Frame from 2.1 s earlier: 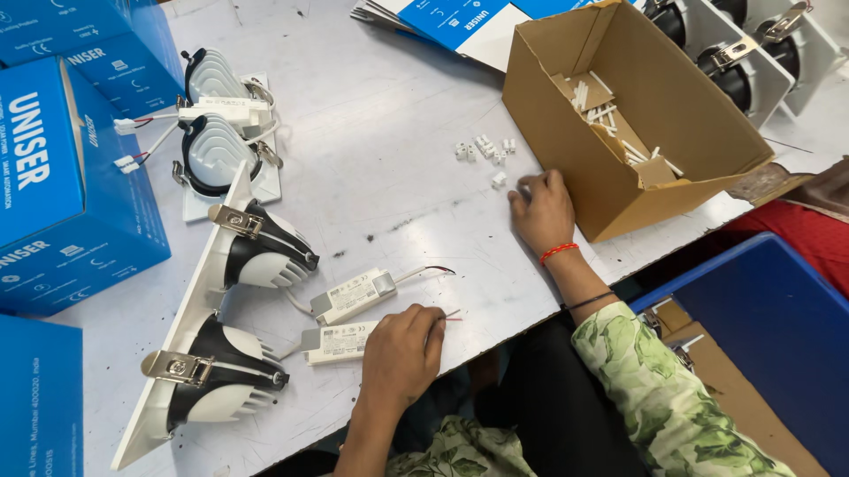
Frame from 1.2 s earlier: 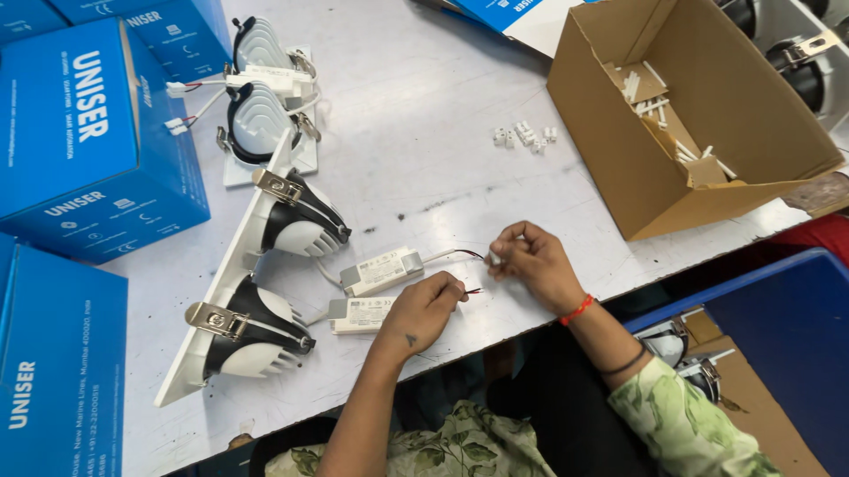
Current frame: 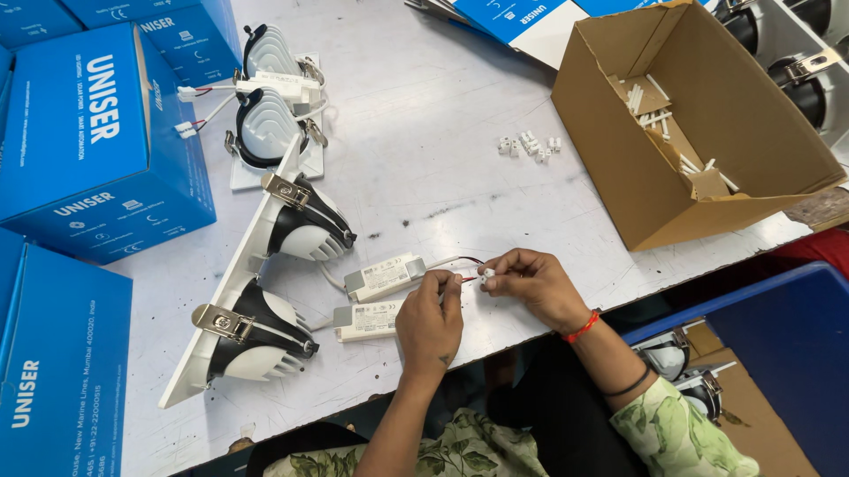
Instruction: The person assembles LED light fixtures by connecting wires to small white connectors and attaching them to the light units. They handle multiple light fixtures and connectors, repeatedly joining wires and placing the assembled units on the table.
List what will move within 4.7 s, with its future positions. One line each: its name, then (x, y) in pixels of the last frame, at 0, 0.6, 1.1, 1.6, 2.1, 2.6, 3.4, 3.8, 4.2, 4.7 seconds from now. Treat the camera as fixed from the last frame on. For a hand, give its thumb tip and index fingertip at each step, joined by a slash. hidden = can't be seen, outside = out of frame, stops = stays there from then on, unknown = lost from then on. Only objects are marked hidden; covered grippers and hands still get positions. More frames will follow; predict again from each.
small white wire connector: (487, 276) (491, 282) (488, 282) (483, 286) (484, 288) (485, 293) stops
small white wire connector: (541, 155) (541, 155) (541, 155) (541, 155) (541, 155) (541, 155) (541, 155) (550, 154) (545, 170) (481, 242)
left hand: (457, 278)/(452, 285) (468, 291)/(465, 293) (472, 293)/(466, 297) (467, 289)/(466, 290) (470, 292)/(465, 293) (473, 297)/(469, 298) (462, 275)/(459, 271) (468, 259)/(464, 252) (464, 253)/(462, 256) (458, 242)/(455, 239)
right hand: (493, 280)/(494, 273) (502, 284)/(491, 273) (495, 286)/(487, 275) (494, 287)/(484, 278) (494, 291)/(483, 280) (490, 292)/(483, 285) (527, 239)/(515, 225) (532, 153)/(552, 144) (544, 174)/(543, 166) (483, 249)/(476, 240)

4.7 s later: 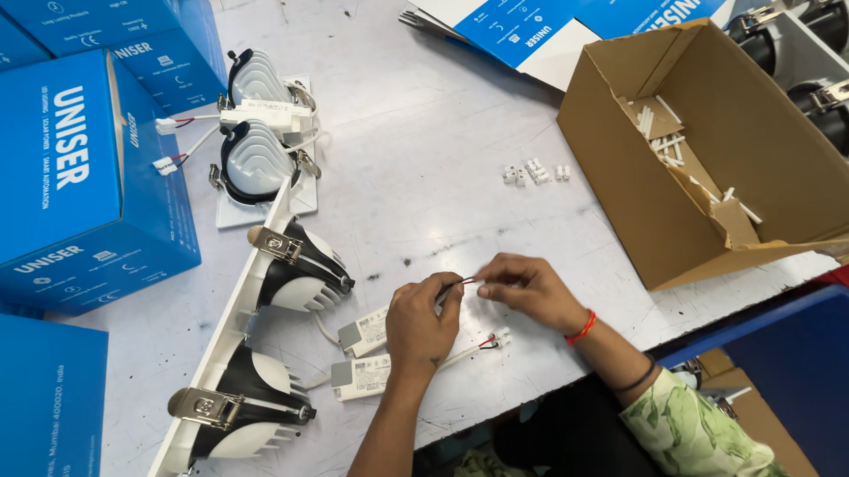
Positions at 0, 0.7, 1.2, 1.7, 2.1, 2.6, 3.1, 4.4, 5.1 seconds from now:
small white wire connector: (486, 282) (497, 280) (504, 278) (492, 288) (498, 291) (494, 295) (495, 299) (487, 301) (486, 304)
left hand: (461, 285)/(458, 281) (456, 284)/(451, 300) (468, 296)/(455, 308) (467, 297)/(459, 306) (470, 300)/(463, 307) (471, 297)/(464, 307) (471, 298)/(464, 310) (472, 296)/(470, 307) (477, 300)/(471, 305)
right hand: (487, 288)/(480, 278) (484, 323)/(478, 319) (510, 278)/(491, 255) (504, 277)/(483, 272) (504, 287)/(490, 279) (504, 293)/(491, 286) (502, 294)/(491, 289) (498, 297)/(496, 292) (491, 298)/(520, 289)

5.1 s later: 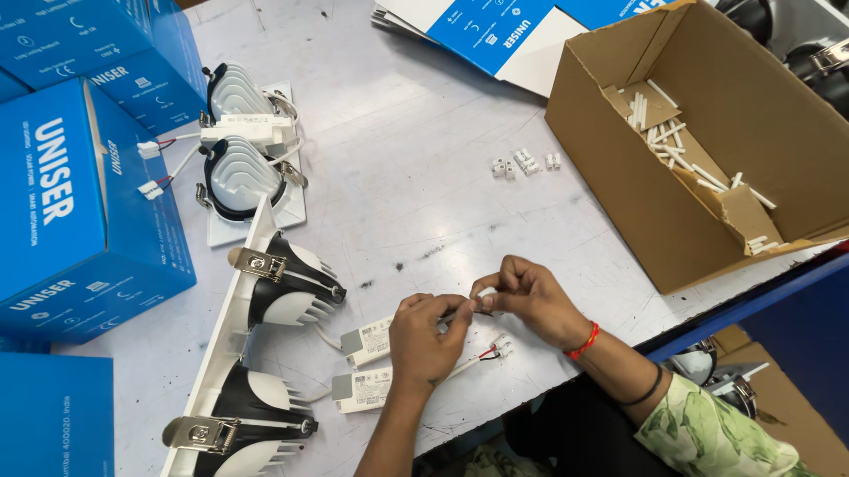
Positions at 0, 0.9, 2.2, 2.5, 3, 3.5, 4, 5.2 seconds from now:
white twin downlight fixture: (239, 355) (239, 355) (239, 355) (239, 355) (239, 355) (239, 355) (239, 355) (225, 395)
white LED driver with leads: (365, 390) (365, 390) (365, 390) (365, 390) (365, 390) (365, 390) (365, 390) (383, 386)
white LED driver with leads: (370, 342) (382, 341) (379, 323) (360, 323) (399, 300) (377, 314) stops
small white wire connector: (483, 305) (485, 299) (477, 278) stops
open brown cardboard box: (698, 146) (698, 146) (698, 146) (698, 146) (698, 146) (734, 162) (714, 148) (667, 179)
left hand: (472, 303)/(466, 308) (482, 334)/(479, 328) (474, 295)/(468, 287) (434, 307)/(421, 292) (416, 301)/(404, 288) (379, 331)/(364, 321) (336, 359)/(320, 351) outside/(223, 475)
right hand: (487, 298)/(516, 289) (497, 307)/(480, 299) (488, 280)/(477, 267) (583, 265)/(593, 237) outside (749, 241)/(797, 234) (721, 214)/(771, 204) (409, 419)/(395, 366)

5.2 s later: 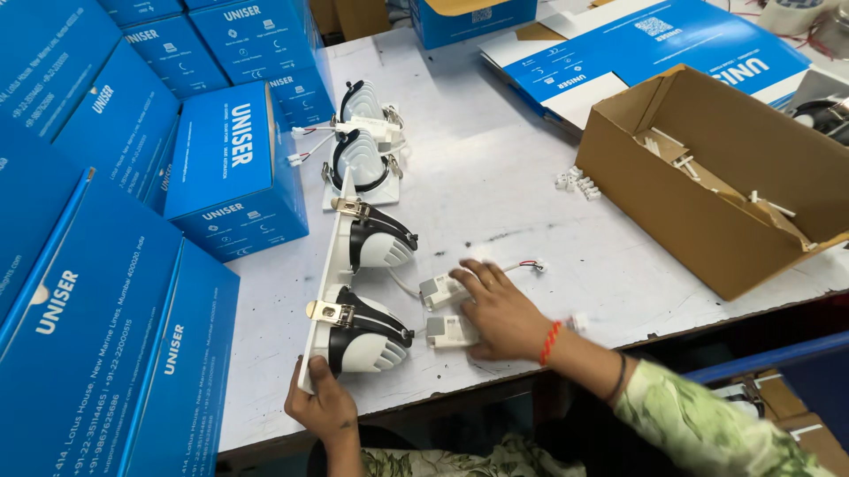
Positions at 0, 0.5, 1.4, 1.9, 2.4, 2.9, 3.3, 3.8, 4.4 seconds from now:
white twin downlight fixture: (352, 289) (335, 306) (409, 290) (409, 290) (409, 290) (409, 290) (399, 283) (389, 254) (403, 123)
white LED driver with leads: (452, 331) (476, 312) (527, 259) (441, 246) (374, 236) (371, 253) (390, 274) (381, 249) (381, 249)
white LED driver with leads: (447, 289) (462, 276) (503, 239) (437, 228) (396, 212) (374, 241) (391, 261) (382, 234) (382, 234)
small white wire connector: (577, 322) (606, 281) (679, 177) (467, 145) (286, 118) (268, 222) (327, 307) (317, 273) (317, 273)
small white wire connector: (539, 268) hidden hidden hidden (304, 147) (293, 214) (300, 298) (303, 268) (303, 268)
left hand: (316, 357)/(326, 359) (288, 391)/(322, 370) (415, 397)/(418, 391) (468, 245)/(447, 190) (373, 211)/(379, 193) (359, 232)/(334, 210) (379, 331)/(343, 307) (409, 318)/(349, 284) (416, 189)/(383, 166)
right hand: (474, 352)/(469, 310) (502, 332)/(471, 292) (548, 264)/(491, 244) (470, 240)/(434, 241) (419, 237)/(408, 211) (390, 259)/(375, 228) (431, 282)/(397, 275) (466, 269)/(454, 250) (529, 242)/(526, 229)

